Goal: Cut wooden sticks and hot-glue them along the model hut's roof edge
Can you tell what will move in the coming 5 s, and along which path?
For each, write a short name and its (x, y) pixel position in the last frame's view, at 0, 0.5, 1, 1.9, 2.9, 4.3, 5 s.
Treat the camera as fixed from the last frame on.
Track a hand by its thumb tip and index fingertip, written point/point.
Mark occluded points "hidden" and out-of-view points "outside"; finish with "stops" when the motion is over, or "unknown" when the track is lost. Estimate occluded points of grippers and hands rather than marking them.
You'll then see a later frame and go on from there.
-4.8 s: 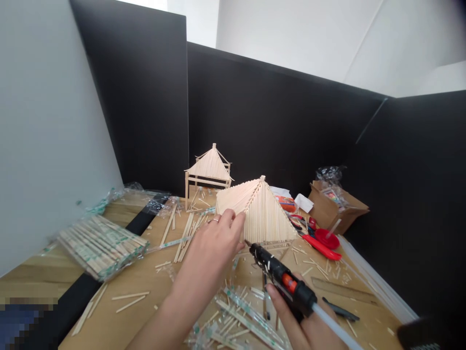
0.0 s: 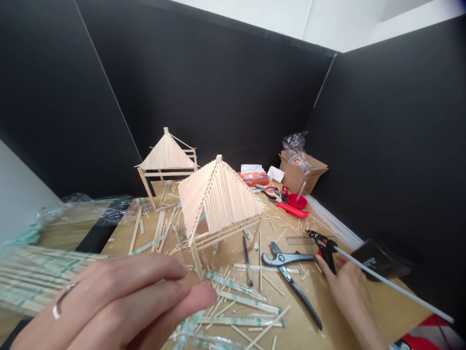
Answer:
thin wooden stick: hidden hidden hidden (241, 262) (205, 233) stops

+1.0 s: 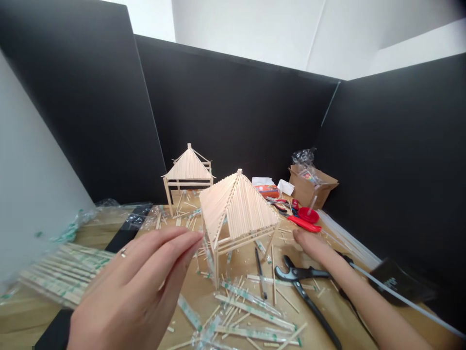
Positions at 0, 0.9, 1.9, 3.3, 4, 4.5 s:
thin wooden stick: hidden (254, 273) (227, 238) stops
right hand: (289, 239)/(290, 234) (256, 281)/(256, 291) (229, 255)/(225, 263) (228, 251)/(226, 263) stops

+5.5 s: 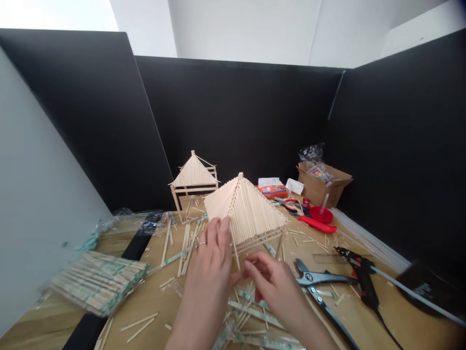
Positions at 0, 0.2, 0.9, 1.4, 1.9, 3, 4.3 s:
black and clear pen: hidden (268, 277) (269, 276) (308, 283) (287, 278) (283, 284) (289, 288)
right hand: (247, 264)/(245, 274) (291, 273)/(287, 281) (277, 279)/(268, 279) (283, 264)/(289, 280) (249, 246)/(251, 248) (244, 247)/(246, 259) (250, 252)/(254, 262)

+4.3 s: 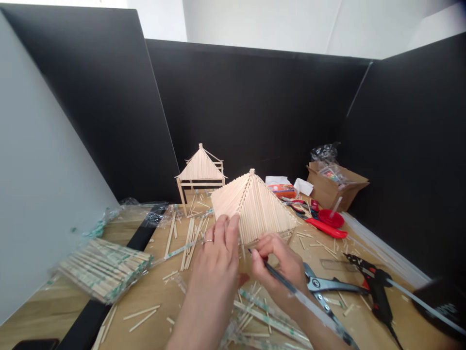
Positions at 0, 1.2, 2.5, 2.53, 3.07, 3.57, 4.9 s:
black and clear pen: (300, 296) (286, 289) stops
metal pruning shears with black handles: (319, 287) (319, 287) (288, 317) (288, 318) (288, 326) (287, 322) (287, 318)
thin wooden stick: (242, 246) (316, 320) (288, 322) (288, 324) (294, 335) (291, 330) hidden
left hand: (232, 263)/(237, 218) (291, 313)/(307, 316) (261, 320)/(273, 340) (261, 323)/(274, 341) (262, 337)/outside (264, 335)/outside unknown
right hand: (259, 254)/(263, 266) (337, 326)/(321, 319) (289, 319)/(282, 293) (288, 321)/(282, 294) (289, 323)/(281, 300) (288, 316)/(281, 298) (287, 335)/(294, 317)

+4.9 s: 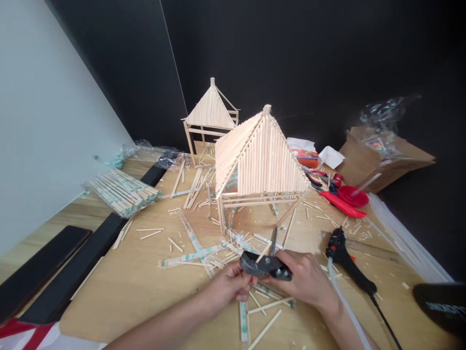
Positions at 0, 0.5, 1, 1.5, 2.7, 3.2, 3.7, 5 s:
black hot glue gun: (344, 258) (344, 258) (344, 258) (346, 249) (350, 247) stops
metal pruning shears with black handles: (269, 265) (267, 256) (270, 251) (269, 261) stops
thin wooden stick: hidden hidden (226, 239) (232, 240) (230, 238) (229, 238) (247, 257) (253, 185)
right hand: (265, 276)/(276, 267) (264, 272)/(277, 255) (261, 271)/(271, 235) (341, 252)/(347, 236) unknown

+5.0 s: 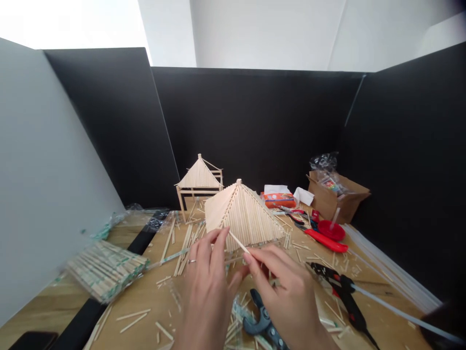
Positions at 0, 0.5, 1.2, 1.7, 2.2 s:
thin wooden stick: (239, 242) (239, 245) (237, 246) (237, 248) (226, 240)
left hand: (234, 259)/(229, 227) (233, 262)/(234, 230) (230, 261)/(234, 235) (228, 259)/(234, 238) (221, 247)/(226, 225)
right hand: (253, 257)/(244, 256) (247, 256)/(238, 272) (243, 256)/(239, 260) (242, 256)/(239, 265) (244, 255)/(242, 265)

